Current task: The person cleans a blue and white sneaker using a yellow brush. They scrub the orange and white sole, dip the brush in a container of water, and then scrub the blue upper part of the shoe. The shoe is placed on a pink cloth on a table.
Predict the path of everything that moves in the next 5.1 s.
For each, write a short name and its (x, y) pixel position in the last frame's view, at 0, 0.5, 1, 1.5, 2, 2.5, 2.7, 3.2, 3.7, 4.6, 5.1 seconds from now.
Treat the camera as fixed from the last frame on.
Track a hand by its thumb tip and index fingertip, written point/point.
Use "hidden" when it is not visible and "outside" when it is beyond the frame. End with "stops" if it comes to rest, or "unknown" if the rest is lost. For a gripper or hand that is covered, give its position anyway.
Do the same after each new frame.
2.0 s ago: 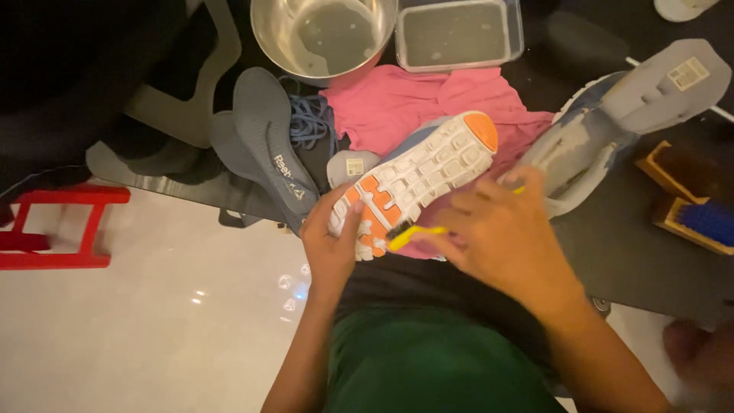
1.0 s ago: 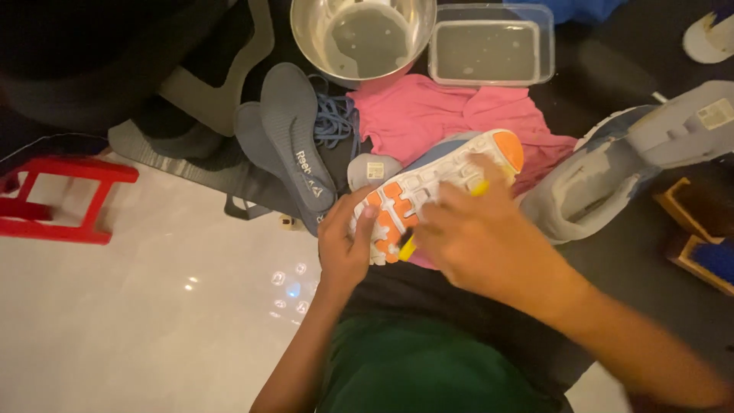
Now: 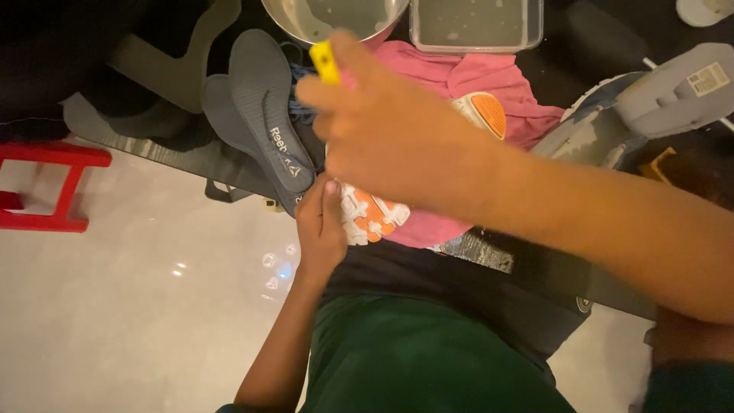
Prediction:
blue and white sneaker with orange sole patches: (384, 206) (397, 170) (408, 158) (398, 157) (411, 158) (417, 157) (412, 157) (406, 159) (405, 161) (410, 159) (413, 162)
yellow brush: (329, 75) (452, 118) (489, 102) (443, 148) (483, 135) (576, 97) (524, 115) (464, 130) (500, 112) (541, 101) (533, 131)
left hand: (328, 183)/(346, 195) (343, 185)/(353, 168) (358, 184)/(350, 172) (361, 184)/(354, 170) (363, 186)/(353, 170) (364, 185)/(353, 171) (363, 186)/(350, 169) (368, 191)/(349, 169) (362, 191)/(349, 170) (361, 191)/(349, 172) (363, 194)/(350, 178)
right hand: (356, 135)/(371, 157) (404, 180)/(437, 159) (426, 152)/(455, 132) (387, 178)/(417, 174) (421, 163)/(444, 157) (493, 101)/(523, 116) (458, 123)/(473, 136) (400, 152)/(419, 150) (435, 117)/(456, 124) (470, 90)/(492, 108) (470, 147)/(483, 123)

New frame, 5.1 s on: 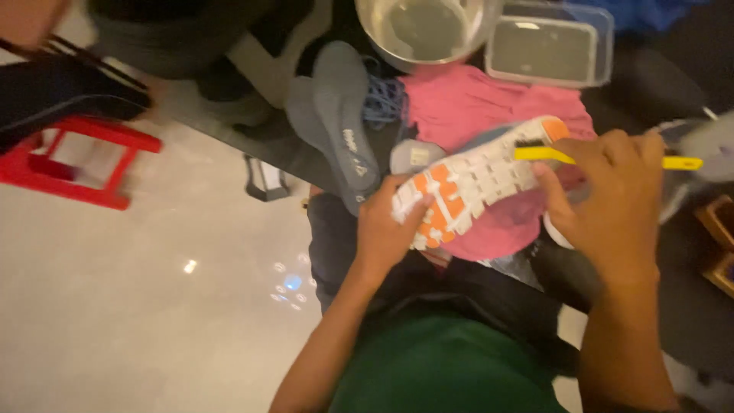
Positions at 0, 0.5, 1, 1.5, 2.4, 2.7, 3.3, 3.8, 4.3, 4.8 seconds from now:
blue and white sneaker with orange sole patches: (479, 176) (482, 175) (482, 175) (480, 176) (478, 176) (479, 177) (489, 170) (486, 178) (485, 177) (508, 208)
yellow brush: (606, 158) (600, 186) (541, 172) (568, 147) (634, 178) (627, 169) (671, 176) (674, 152) (626, 149) (682, 132)
left hand: (428, 198)/(414, 183) (428, 200)/(413, 185) (429, 200)/(414, 181) (427, 195)/(414, 179) (415, 191)/(408, 170) (419, 193)/(409, 173) (449, 219)/(451, 198) (452, 211)/(460, 194) (436, 210)/(463, 198) (490, 289)/(495, 262)
right hand: (538, 167)/(554, 147) (537, 203)/(545, 187) (493, 189)/(506, 180) (504, 164)/(525, 157) (602, 166)/(619, 179) (587, 153)/(604, 167) (634, 159)/(649, 172) (610, 136)/(618, 138) (551, 163)/(581, 153) (676, 148)/(691, 152)

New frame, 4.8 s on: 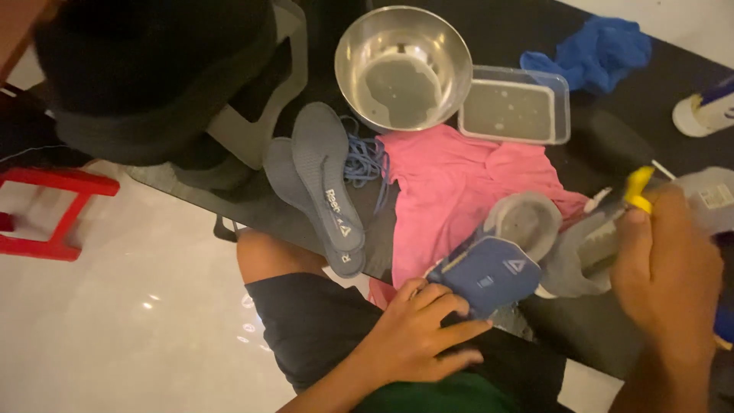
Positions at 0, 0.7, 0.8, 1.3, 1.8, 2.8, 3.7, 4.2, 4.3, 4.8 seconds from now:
blue and white sneaker with orange sole patches: (491, 264) (491, 250) (491, 250) (491, 250) (491, 250) (491, 250) (469, 207) (470, 210) (470, 212) (480, 210)
yellow brush: (639, 197) (508, 109) (486, 112) (446, 96) (560, 124) (584, 107) (570, 153) (571, 150) (540, 193) (567, 177)
left hand: (485, 354)/(487, 327) (411, 162)/(414, 130) (415, 165)/(416, 128) (413, 157)/(413, 131) (461, 174)/(469, 147) (475, 290)/(455, 230) (455, 260)/(449, 207) (456, 263)/(453, 215) (456, 269)/(456, 219) (473, 258)/(452, 213)
right hand: (636, 213)/(648, 213) (498, 128)/(510, 104) (485, 126)/(478, 106) (453, 102)/(448, 97) (555, 130)/(558, 114) (621, 121)/(624, 123) (529, 176)/(564, 158) (537, 173)/(560, 152) (510, 224)/(517, 199) (529, 201)/(555, 194)

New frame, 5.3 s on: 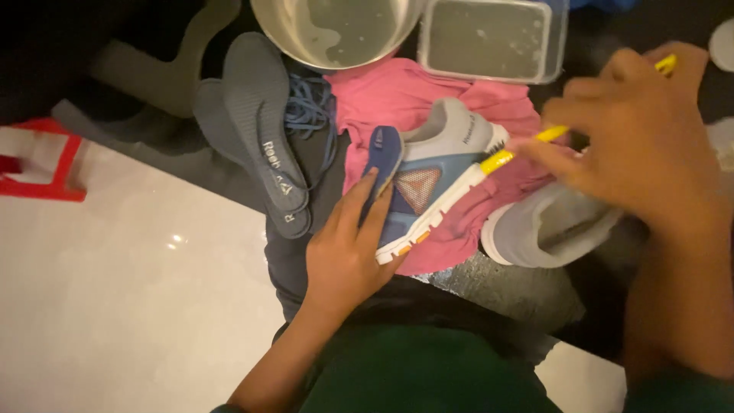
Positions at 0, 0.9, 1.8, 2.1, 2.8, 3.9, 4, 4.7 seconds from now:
blue and white sneaker with orange sole patches: (427, 178) (426, 185) (433, 197) (428, 191) (426, 190) (430, 191) (432, 196) (425, 202)
yellow brush: (562, 126) (498, 180) (519, 190) (528, 173) (539, 151) (529, 157) (470, 220) (481, 192)
left hand: (414, 233)/(389, 188) (418, 247)/(387, 208) (426, 272)/(392, 219) (416, 264)/(384, 211) (411, 259)/(377, 210) (414, 261)/(383, 206) (416, 269)/(391, 212) (419, 276)/(393, 220)
right hand: (514, 152)/(555, 138) (454, 205)/(462, 176) (473, 210)/(508, 192) (474, 180)/(525, 178) (489, 162)/(535, 151) (477, 170)/(529, 168) (423, 234)/(467, 222) (442, 195)/(484, 222)

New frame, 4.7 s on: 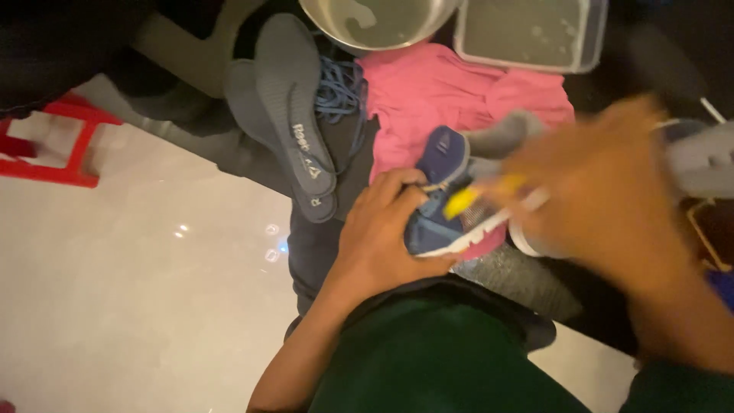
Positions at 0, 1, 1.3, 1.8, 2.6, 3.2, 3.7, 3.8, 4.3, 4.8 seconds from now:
blue and white sneaker with orange sole patches: (459, 189) (472, 187) (478, 191) (484, 193) (459, 198) stops
yellow brush: (522, 178) (576, 156) (586, 140) (630, 153) (555, 56) outside outside outside outside (598, 39)
left hand: (454, 262)/(428, 205) (456, 252)/(433, 194) (456, 253)/(451, 186) (462, 255)/(464, 190) (415, 149)/(402, 134) (435, 109)/(447, 88) (429, 113)/(441, 87) (432, 119)/(437, 101) (421, 130)/(459, 95) (431, 125)/(484, 77)
right hand: (480, 181)/(520, 210) (525, 165)/(557, 153) (529, 143)/(561, 136) (576, 147)/(615, 153) (545, 82)/(571, 31) outside (405, 65)/(409, 4) (404, 46)/outside outside (612, 67)/(611, 48)

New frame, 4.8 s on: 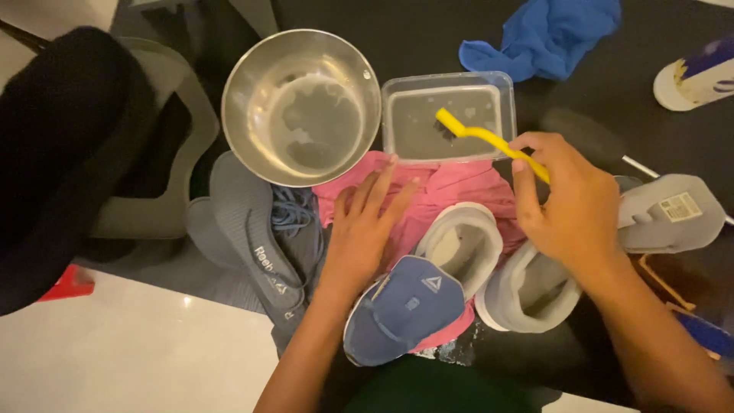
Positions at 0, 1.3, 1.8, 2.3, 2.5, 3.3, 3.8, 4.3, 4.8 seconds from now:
blue and white sneaker with orange sole patches: (422, 287) (422, 287) (430, 294) (419, 285) (411, 274) (417, 264) (418, 264) (425, 266) (423, 260)
yellow brush: (502, 145) (513, 145) (536, 145) (569, 172) (524, 247) (461, 311) (512, 265) (476, 306) (514, 283)
left hand: (381, 223)/(416, 180) (360, 263)/(377, 249) (415, 379)/(366, 329) (419, 379)/(356, 329) (414, 360)/(362, 307) (419, 350)/(366, 311) (419, 347)/(369, 311) (427, 349)/(376, 316) (422, 344)/(373, 307)
right hand: (521, 165)/(518, 146) (553, 150)/(534, 123) (555, 154)/(542, 143) (603, 172)/(587, 174) (495, 252)/(538, 260) (427, 322)/(473, 302) (478, 284)/(515, 251) (447, 326)/(474, 297) (481, 306)/(484, 283)

